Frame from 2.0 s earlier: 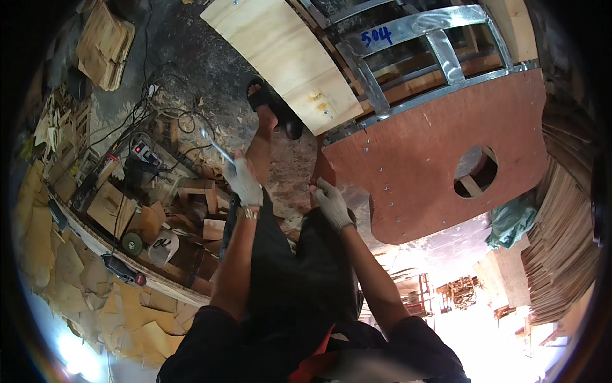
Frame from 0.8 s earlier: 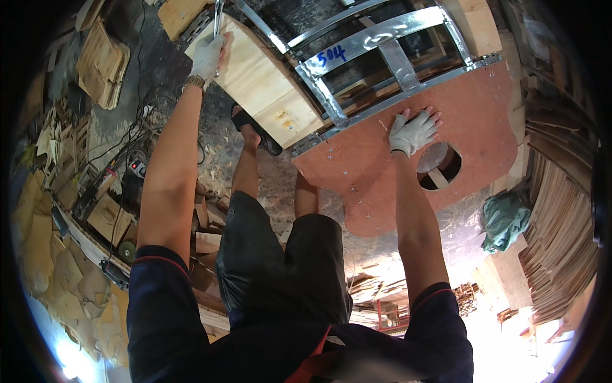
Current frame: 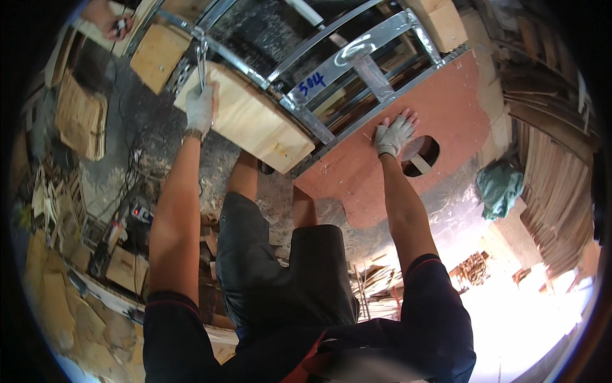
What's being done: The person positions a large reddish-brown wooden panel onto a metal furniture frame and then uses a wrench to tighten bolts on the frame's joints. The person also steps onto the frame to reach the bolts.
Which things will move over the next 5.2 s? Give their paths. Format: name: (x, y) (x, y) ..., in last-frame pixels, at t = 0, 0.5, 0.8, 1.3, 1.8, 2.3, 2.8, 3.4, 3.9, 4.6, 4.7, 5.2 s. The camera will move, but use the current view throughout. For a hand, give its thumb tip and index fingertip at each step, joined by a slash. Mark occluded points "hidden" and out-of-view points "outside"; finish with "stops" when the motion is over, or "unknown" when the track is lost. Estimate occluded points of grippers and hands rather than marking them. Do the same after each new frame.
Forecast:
silver combination wrench: (201, 69) (217, 78) (219, 78) (208, 82) (290, 47) (386, 29) (393, 26) (384, 47) (392, 36) (395, 30) stops
silver combination wrench: (205, 69) (221, 79) (224, 79) (212, 82) (315, 53) (420, 50) (434, 36) (419, 29) (416, 33) stops
left hand: (212, 84)/(213, 94) (225, 92)/(223, 100) (227, 91)/(225, 98) (217, 91)/(216, 103) (265, 60)/(273, 72) (394, 28)/(393, 36) (401, 23)/(403, 33) (380, 41)/(386, 44) (390, 33)/(394, 34) (393, 25)/(397, 29) stops
right hand: (385, 119)/(408, 109) (390, 121)/(406, 115) (403, 120)/(408, 120) (372, 49)/(371, 44) (342, 84)/(342, 80) (414, 42)/(409, 52) (457, 42)/(437, 38) (418, 36)/(416, 34) (420, 37)/(411, 34) (415, 40)/(412, 33) stops

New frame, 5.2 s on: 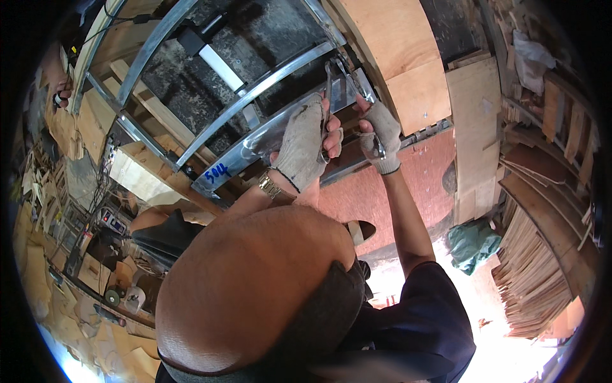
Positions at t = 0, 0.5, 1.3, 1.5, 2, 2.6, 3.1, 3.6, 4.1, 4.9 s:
silver combination wrench: (326, 105) (320, 108) (313, 99) (312, 100) (308, 98) (309, 82) (310, 69) (310, 59) (310, 59) (329, 36)
silver combination wrench: (361, 105) (361, 107) (367, 109) (370, 107) (367, 104) (368, 95) (364, 97) (367, 102) stops
left hand: (324, 99)/(333, 101) (318, 104)/(329, 96) (313, 87)/(311, 94) (312, 89)/(314, 96) (309, 88)/(307, 94) (315, 70)/(320, 78) (319, 45)/(330, 70) (328, 47)/(325, 69) (317, 35)/(323, 64) (331, 21)/(336, 40)
right hand: (358, 118)/(358, 102) (361, 122)/(363, 105) (368, 120)/(370, 114) (375, 122)/(376, 118) (362, 116)/(368, 100) (364, 107)/(368, 88) (365, 107)/(365, 92) (361, 108)/(366, 94) (363, 107)/(366, 95) (362, 118)/(368, 99)

